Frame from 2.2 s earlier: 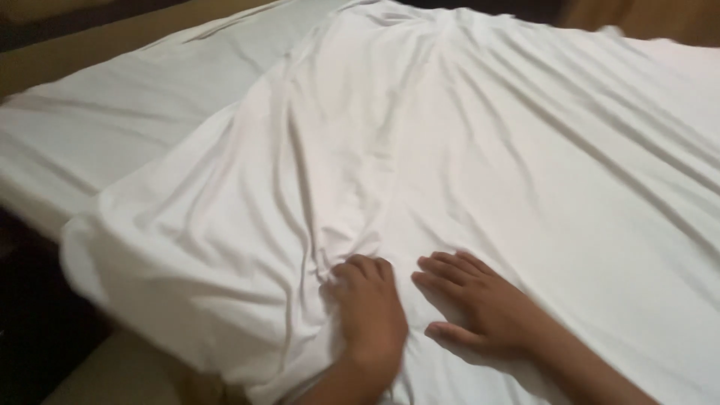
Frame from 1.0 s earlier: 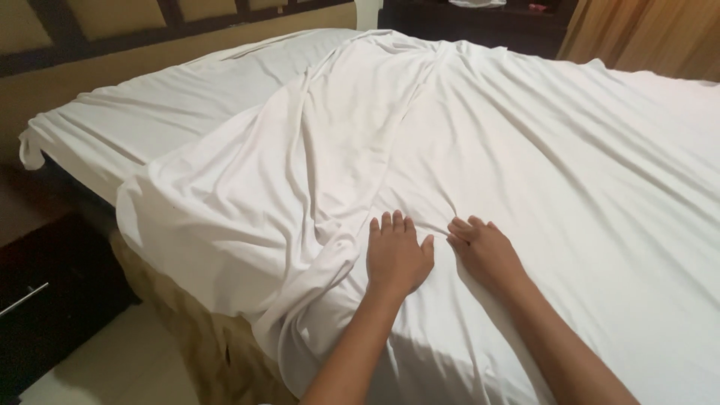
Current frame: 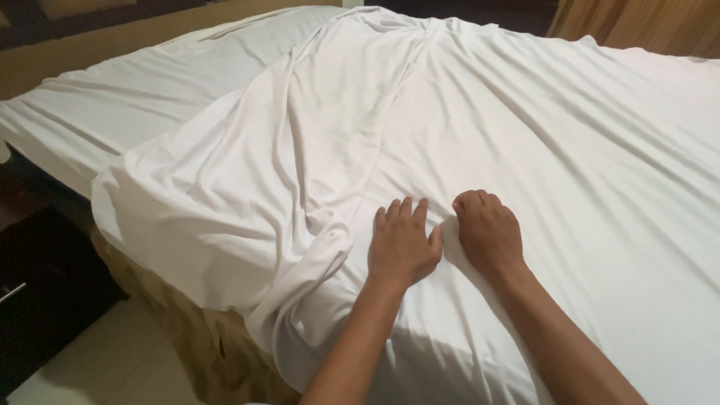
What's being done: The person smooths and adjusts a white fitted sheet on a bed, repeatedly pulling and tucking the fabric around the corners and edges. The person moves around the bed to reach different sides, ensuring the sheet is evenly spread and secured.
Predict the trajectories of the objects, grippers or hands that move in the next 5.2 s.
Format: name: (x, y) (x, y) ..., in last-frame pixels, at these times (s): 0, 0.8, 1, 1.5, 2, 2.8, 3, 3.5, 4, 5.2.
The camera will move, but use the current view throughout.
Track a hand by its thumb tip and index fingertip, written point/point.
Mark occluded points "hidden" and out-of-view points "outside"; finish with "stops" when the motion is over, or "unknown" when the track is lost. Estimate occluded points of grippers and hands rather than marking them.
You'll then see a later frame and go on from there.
white top bed sheet: (472, 137) (477, 139) (478, 136) (481, 136) (484, 136) (492, 135) (496, 133) (503, 126) (484, 134) (484, 134)
left hand: (438, 229)/(422, 201) (443, 228)/(428, 195) (462, 234)/(440, 203) (497, 248)/(473, 212) (487, 240)/(474, 210) (520, 227)/(507, 245) (527, 259)/(519, 217) (533, 223)/(519, 221) (540, 114)/(531, 103) outside
right hand: (460, 211)/(461, 213) (464, 211)/(471, 215) (500, 213)/(507, 216) (530, 221)/(537, 224) (500, 234)/(486, 211) (527, 229)/(520, 226) (529, 219)/(526, 198) (547, 208)/(557, 183) (583, 120)/(583, 101) unknown

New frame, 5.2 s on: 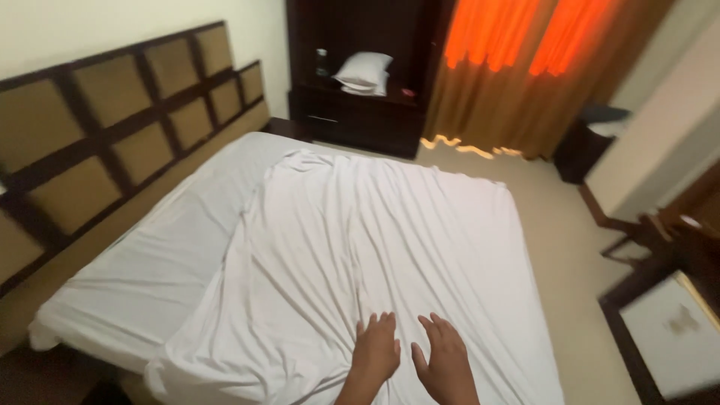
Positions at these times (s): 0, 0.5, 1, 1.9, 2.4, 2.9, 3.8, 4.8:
left hand: (397, 345)/(390, 314) (455, 354)/(458, 333) (517, 356)/(516, 336) (544, 365)/(534, 348) (528, 371)/(516, 352) (565, 397)/(545, 382) (505, 364)/(489, 350) (617, 357)/(596, 345)
right hand: (415, 349)/(422, 316) (474, 377)/(486, 353) (553, 376)/(560, 357) (558, 372)/(553, 353) (543, 376)/(535, 360) (582, 388)/(567, 371) (525, 360)/(513, 343) (654, 341)/(638, 326)

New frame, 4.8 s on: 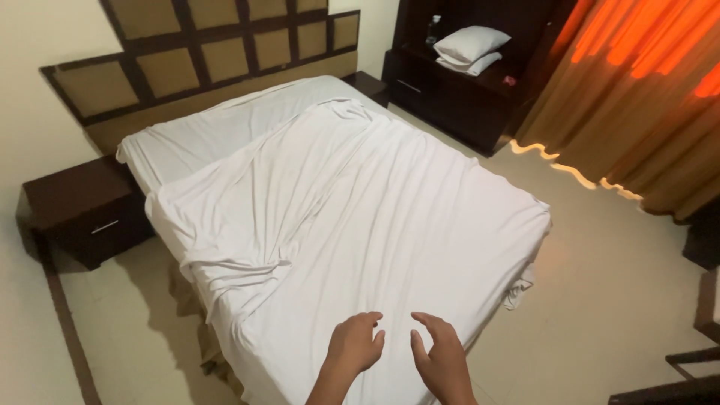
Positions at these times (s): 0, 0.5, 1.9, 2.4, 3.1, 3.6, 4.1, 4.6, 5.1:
left hand: (380, 332)/(378, 316) (382, 377)/(381, 355) outside/(554, 394) (576, 329)/(568, 312) (596, 260)/(583, 248) (626, 240)/(621, 235) (632, 212)/(630, 209) (628, 194)/(626, 190) (668, 188)/(663, 185)
right hand: (413, 332)/(415, 315) (440, 387)/(443, 364) outside (625, 344)/(623, 320) (619, 260)/(614, 241) (624, 241)/(620, 224) (640, 220)/(639, 200) (632, 203)/(633, 185) (677, 190)/(674, 175)

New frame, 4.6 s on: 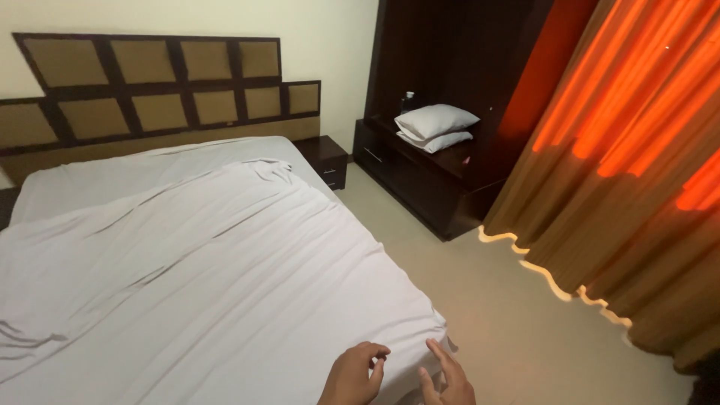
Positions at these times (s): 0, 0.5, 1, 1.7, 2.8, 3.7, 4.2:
left hand: (380, 363)/(386, 355) (467, 363)/(468, 354) (495, 319)/(495, 313) (490, 252)/(489, 248) (493, 199)/(490, 197) (479, 166)/(474, 164) (457, 157)/(451, 155)
right hand: (422, 373)/(430, 344) (505, 363)/(508, 337) (527, 331)/(528, 309) (514, 263)/(512, 247) (503, 200)/(497, 189) (479, 162)/(471, 154) (453, 157)/(446, 150)

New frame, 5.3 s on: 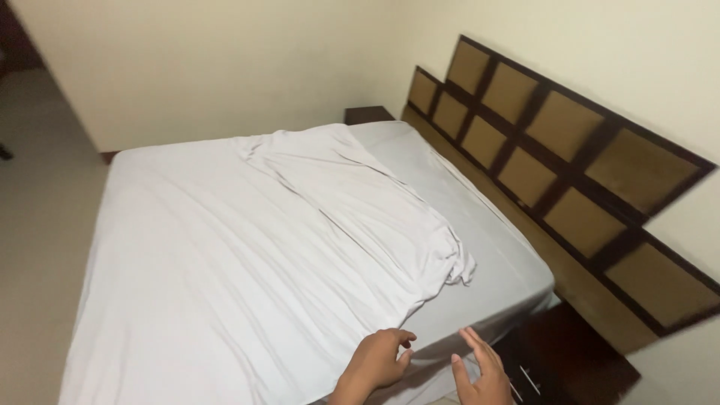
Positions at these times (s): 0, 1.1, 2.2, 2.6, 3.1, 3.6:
white top bed sheet: (259, 242) (259, 242) (259, 242) (259, 242) (259, 242) (303, 284)
left hand: (408, 353)/(413, 339) (455, 257)/(456, 250) (433, 272)/(425, 267) (411, 300)/(405, 297) (409, 328)/(381, 311) (392, 330)/(377, 316)
right hand: (456, 359)/(462, 332) (491, 260)/(491, 243) (437, 249)/(426, 239) (422, 280)/(412, 271) (404, 327)/(386, 306) (395, 322)/(385, 313)

